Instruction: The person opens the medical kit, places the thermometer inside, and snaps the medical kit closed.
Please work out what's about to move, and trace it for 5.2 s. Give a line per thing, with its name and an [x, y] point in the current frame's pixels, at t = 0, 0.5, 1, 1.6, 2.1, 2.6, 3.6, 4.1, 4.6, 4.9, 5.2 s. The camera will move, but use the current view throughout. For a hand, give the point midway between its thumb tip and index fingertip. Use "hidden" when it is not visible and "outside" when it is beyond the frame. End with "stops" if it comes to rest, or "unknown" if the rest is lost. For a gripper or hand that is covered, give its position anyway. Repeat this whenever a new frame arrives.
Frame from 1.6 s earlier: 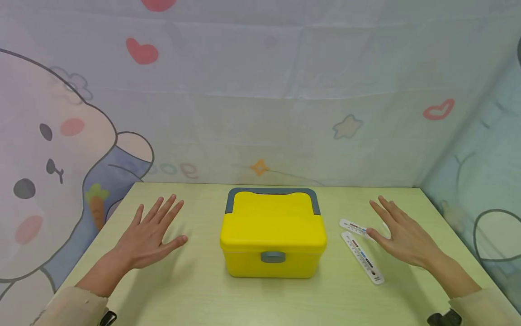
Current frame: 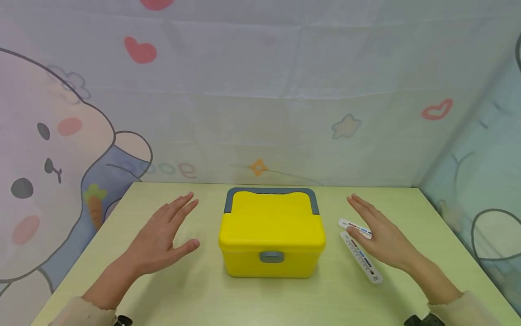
left hand: [200, 217] [208, 222] [220, 229] [239, 243] [248, 249] [259, 253] [267, 261] [266, 263] [264, 257] stops
right hand: [340, 210] [332, 212] [320, 218] [309, 221] stops

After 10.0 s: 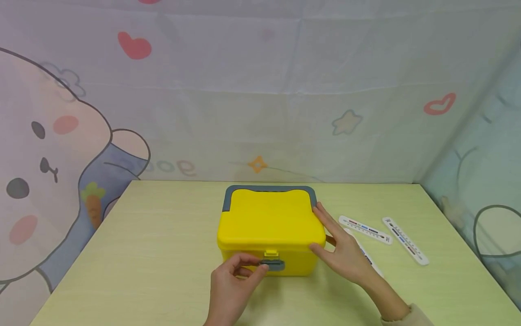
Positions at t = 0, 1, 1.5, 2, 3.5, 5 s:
left hand: [263, 255] [264, 258] [262, 259] [237, 247] [230, 223] [229, 217]

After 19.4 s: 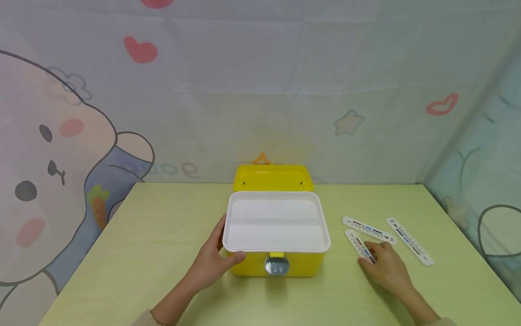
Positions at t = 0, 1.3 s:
flat white thermometer: [366, 255] [371, 230]
right hand: [354, 247] [359, 225]

